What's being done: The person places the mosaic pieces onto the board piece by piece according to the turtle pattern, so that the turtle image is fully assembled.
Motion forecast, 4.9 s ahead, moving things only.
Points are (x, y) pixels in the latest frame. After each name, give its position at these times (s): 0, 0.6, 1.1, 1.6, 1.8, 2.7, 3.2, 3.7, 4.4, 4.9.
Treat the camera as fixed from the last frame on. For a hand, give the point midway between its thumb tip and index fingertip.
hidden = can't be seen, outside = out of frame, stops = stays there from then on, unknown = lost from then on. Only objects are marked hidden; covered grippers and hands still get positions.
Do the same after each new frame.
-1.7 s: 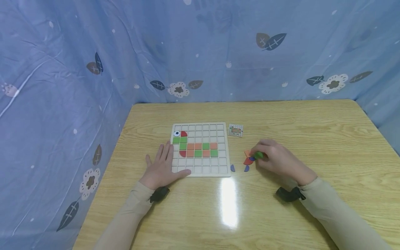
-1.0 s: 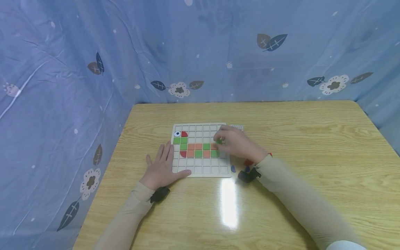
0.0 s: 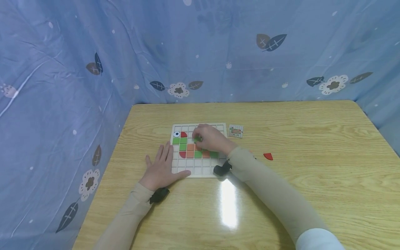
orange square tile: hidden hidden hidden hidden hidden (248, 152) (247, 151) (240, 149) (216, 142) (206, 139)
right hand: (196, 143) (198, 143) (206, 141) (231, 144) (238, 147) (247, 153) (247, 154) (238, 152) (214, 146) (204, 142)

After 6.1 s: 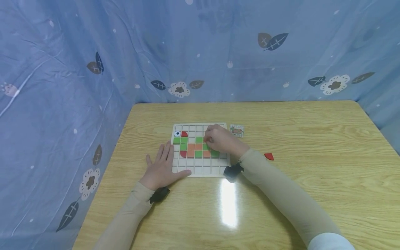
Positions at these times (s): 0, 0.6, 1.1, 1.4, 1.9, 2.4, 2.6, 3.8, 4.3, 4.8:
red quarter-circle tile: (269, 156) (269, 156) hidden hidden hidden (270, 157) (270, 157) (264, 159) (239, 147) (213, 140)
right hand: (207, 143) (213, 145) (232, 147) (246, 145) (263, 150) (268, 159) (268, 160) (261, 164) (237, 152) (211, 145)

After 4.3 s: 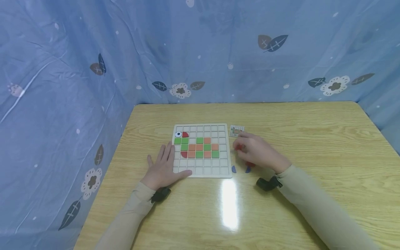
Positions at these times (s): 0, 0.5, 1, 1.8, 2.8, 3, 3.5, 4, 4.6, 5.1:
red quarter-circle tile: (239, 147) (214, 140) (197, 138) (189, 139) (192, 140) stops
right hand: (238, 152) (212, 145) (195, 142) (188, 142) (191, 144) (195, 146) (217, 157) (234, 166) (245, 168) (250, 168)

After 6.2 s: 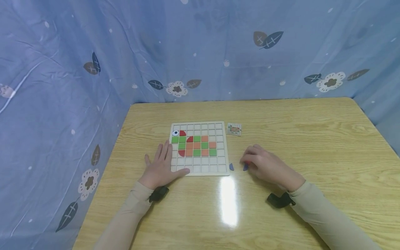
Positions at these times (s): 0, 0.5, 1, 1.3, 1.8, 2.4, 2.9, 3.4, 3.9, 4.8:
red quarter-circle tile: (247, 162) (247, 163) (247, 166) (248, 166) (249, 162) (221, 141) (212, 138) stops
right hand: (247, 165) (245, 166) (246, 167) (247, 169) (248, 167) (220, 146) (210, 142) (209, 141) (213, 142) (252, 147)

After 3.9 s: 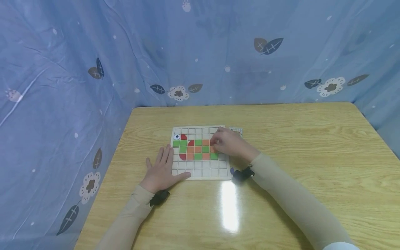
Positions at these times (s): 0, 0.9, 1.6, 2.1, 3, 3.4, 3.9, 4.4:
blue semicircle tile: hidden (253, 161) (253, 160) (253, 161) (253, 161) (244, 154) (225, 147) (222, 147)
right hand: (214, 146) (253, 151) (252, 163) (250, 165) (250, 163) (242, 157) (223, 150) (220, 150)

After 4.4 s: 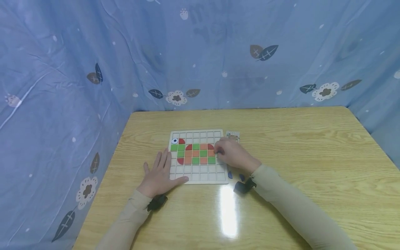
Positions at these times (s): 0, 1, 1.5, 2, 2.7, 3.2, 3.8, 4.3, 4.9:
blue semicircle tile: (230, 175) (230, 175) (230, 175) (229, 176) (231, 179) (233, 178) (234, 178) (224, 171) (194, 166)
right hand: (218, 154) (218, 154) (232, 160) (233, 181) (232, 181) (234, 180) (234, 182) (222, 175) (194, 170)

